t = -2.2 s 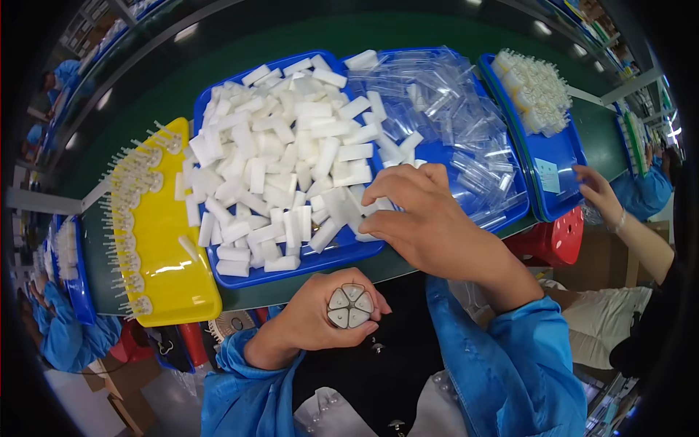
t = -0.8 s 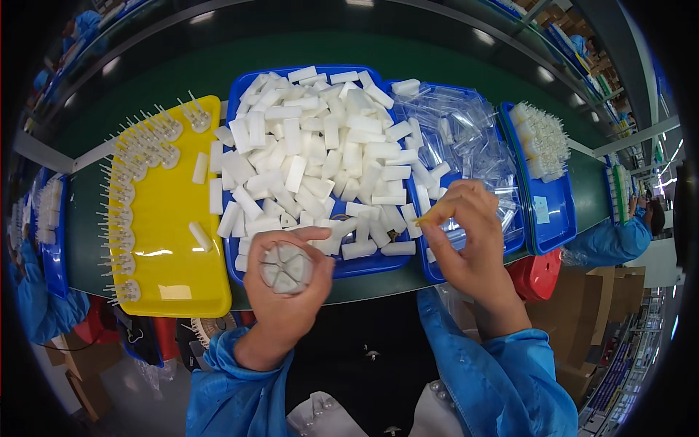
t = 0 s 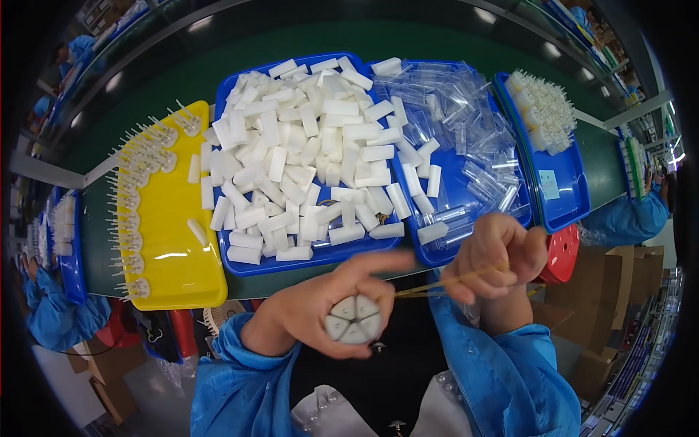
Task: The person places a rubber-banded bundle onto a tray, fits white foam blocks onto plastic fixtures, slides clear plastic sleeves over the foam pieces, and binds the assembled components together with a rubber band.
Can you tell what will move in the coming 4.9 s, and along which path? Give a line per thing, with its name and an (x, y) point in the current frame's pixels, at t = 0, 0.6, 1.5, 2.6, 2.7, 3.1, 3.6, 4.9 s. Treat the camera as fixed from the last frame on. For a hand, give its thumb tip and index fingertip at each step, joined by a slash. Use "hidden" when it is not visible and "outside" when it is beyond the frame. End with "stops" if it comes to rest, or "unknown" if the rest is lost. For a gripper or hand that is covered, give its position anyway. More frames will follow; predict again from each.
round bundle of white foam blocks on a fixture: (355, 320) (350, 242) (399, 260) (408, 267) (412, 273) (495, 245) (557, 140) hidden
yellow rubber band: (428, 288) (409, 271) (384, 275) (393, 276) (397, 279) (487, 245) hidden hidden
left hand: (367, 366)/(410, 299) (395, 267)/(316, 159) (409, 286)/(384, 179) (413, 292)/(401, 191) (415, 296)/(399, 187) (422, 310)/(421, 198) (381, 266)/(377, 236) (381, 342)/(382, 312)
right hand: (542, 229)/(488, 266) (497, 273)/(475, 260) (425, 259)/(411, 227) (435, 268)/(425, 247) (435, 284)/(417, 247) (495, 255)/(504, 225) (560, 130)/(564, 137) (365, 344)/(346, 325)

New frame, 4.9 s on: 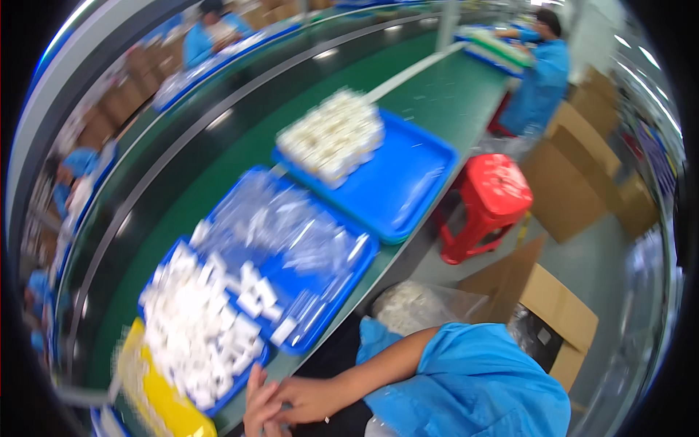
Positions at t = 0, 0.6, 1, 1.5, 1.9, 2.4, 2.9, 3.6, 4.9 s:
light blue paper label: hidden (305, 408) outside hidden hidden hidden hidden hidden hidden
left hand: (276, 421)/(269, 402) (293, 403)/(298, 392) outside/(302, 430) (283, 419)/(271, 408) (284, 423)/(271, 413) (282, 430)/(269, 421) (279, 418)/(267, 406) (298, 396)/(290, 383) (325, 432)/(324, 422)
right hand: (274, 425)/(263, 417) (312, 402)/(308, 395) (300, 414)/(277, 395) outside outside outside outside outside outside

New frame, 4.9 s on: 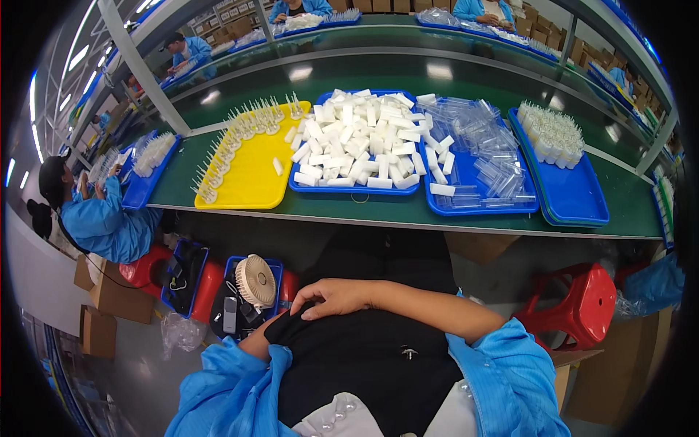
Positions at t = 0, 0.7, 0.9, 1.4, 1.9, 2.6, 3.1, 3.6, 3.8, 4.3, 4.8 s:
white plastic pronged fixture: (208, 194) (208, 194) (208, 194) (199, 195) (239, 179) (341, 193) (355, 199) (357, 201) (363, 202) stops
white foam block: hidden hidden hidden hidden hidden (385, 176) (393, 181) (389, 183) (397, 179) (396, 187) (384, 192)
white foam block: hidden hidden hidden hidden hidden hidden hidden hidden (392, 172) (390, 181) (378, 185)
left hand: (334, 311)/(341, 304) (270, 277)/(268, 285) (230, 225)/(226, 216) (203, 207)/(200, 195) (234, 194)/(227, 186) (329, 210)/(328, 200) (342, 214)/(343, 202) (345, 215)/(347, 205) (356, 222)/(358, 213) stops
right hand: (304, 321)/(294, 316) (347, 266)/(342, 259) (358, 273)/(355, 262) (378, 199)/(378, 191) (378, 177)/(370, 165) (395, 182)/(385, 157) (405, 183)/(390, 165) (403, 187)/(386, 167) (401, 182)/(393, 160) (398, 184)/(392, 167) (389, 182)/(388, 174)

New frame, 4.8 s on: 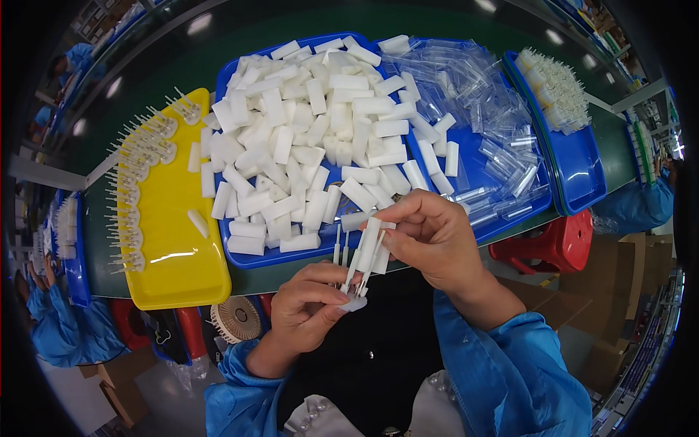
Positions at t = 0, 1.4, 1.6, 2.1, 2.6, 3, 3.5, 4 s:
white plastic pronged fixture: (353, 291) (307, 304) (267, 312) (261, 300) (302, 294) (331, 281) (337, 285) (343, 289)
white foam block: (381, 257) (339, 313) (310, 311) (301, 293) (342, 290) (359, 278) (363, 284) (368, 281)
white foam block: (367, 245) (345, 302) (297, 305) (290, 289) (332, 288) (352, 274) hidden hidden
white foam block: hidden hidden hidden hidden (355, 204) (369, 222) (374, 238) (372, 253)
left hand: (349, 308)/(347, 300) (315, 326)/(308, 309) (279, 340)/(273, 326) (278, 321)/(267, 309) (316, 319)/(311, 306) (335, 303)/(343, 294) (336, 303)/(343, 296) (341, 305)/(350, 299)
right hand: (384, 236)/(377, 217) (347, 323)/(337, 295) (317, 262)/(307, 232) (309, 215)/(295, 203) (372, 215)/(366, 199) (394, 226)/(387, 216) (404, 245)/(397, 235) (405, 261)/(397, 249)

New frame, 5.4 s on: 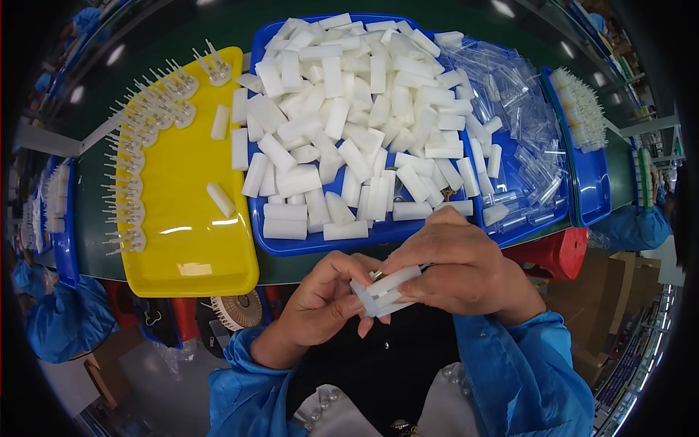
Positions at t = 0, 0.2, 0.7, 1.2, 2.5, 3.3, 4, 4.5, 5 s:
white plastic pronged fixture: (369, 298) (366, 299) (342, 292) (347, 286) (378, 259) (376, 265) (376, 285) (351, 294) (333, 285)
white foam block: (393, 306) hidden hidden hidden hidden hidden hidden (388, 289) (362, 277)
white foam block: (393, 282) (388, 297) (364, 285) (370, 280) (395, 252) (401, 256) (403, 280) (375, 288) (350, 278)
white foam block: hidden hidden hidden (386, 163) (396, 210) (399, 241) (395, 274) (365, 280) (341, 279)
left hand: (357, 301)/(368, 280) (357, 310)/(361, 291) (336, 317)/(334, 301) (348, 305)/(349, 294) (368, 288)/(397, 277) (377, 287)/(390, 283) (372, 295)/(368, 280) (350, 312)/(348, 296) (337, 306)/(329, 294)
right hand: (410, 293)/(412, 285) (399, 310)/(400, 299) (366, 174)/(369, 151) (391, 176)/(379, 154) (415, 212)/(400, 180) (419, 230)/(409, 208) (409, 262)/(412, 254) (394, 239)/(393, 204) (329, 175)/(336, 153)

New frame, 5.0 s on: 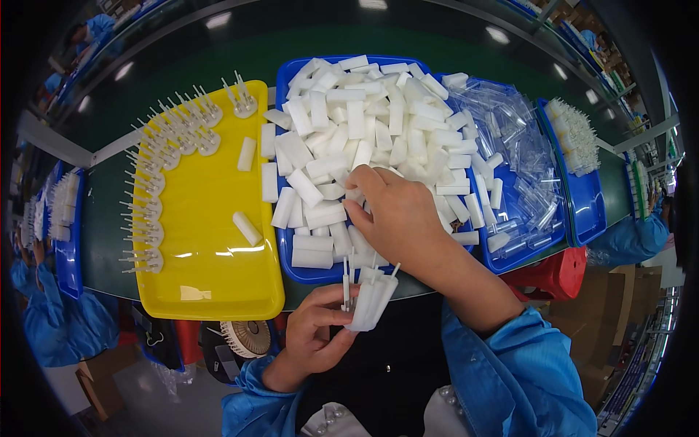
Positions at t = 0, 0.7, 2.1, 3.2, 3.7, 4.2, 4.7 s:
white plastic pronged fixture: (355, 309) (380, 310) (395, 304) (397, 307) (396, 297) (395, 298) (393, 306)
white foam block: (382, 302) (404, 301) hidden hidden hidden hidden hidden
white foam block: (371, 303) (395, 301) hidden hidden hidden hidden hidden
white foam block: (363, 304) (391, 302) (407, 293) (420, 303) (411, 291) (409, 291) (420, 299)
white foam block: (356, 194) (411, 219) (418, 203) (437, 243) (411, 254) (411, 258) (417, 292)
left hand: (358, 328)/(352, 317) (377, 328)/(381, 317) (388, 320)/(397, 311) (390, 329)/(414, 321) (383, 320)/(408, 308) (384, 318)/(407, 307) (391, 324)/(412, 318)
right hand: (351, 209)/(359, 189) (421, 233)/(418, 215) (429, 215)/(430, 208) (442, 223)/(435, 210) (423, 236)/(415, 228) (427, 239)/(424, 228) (438, 286)/(428, 272)

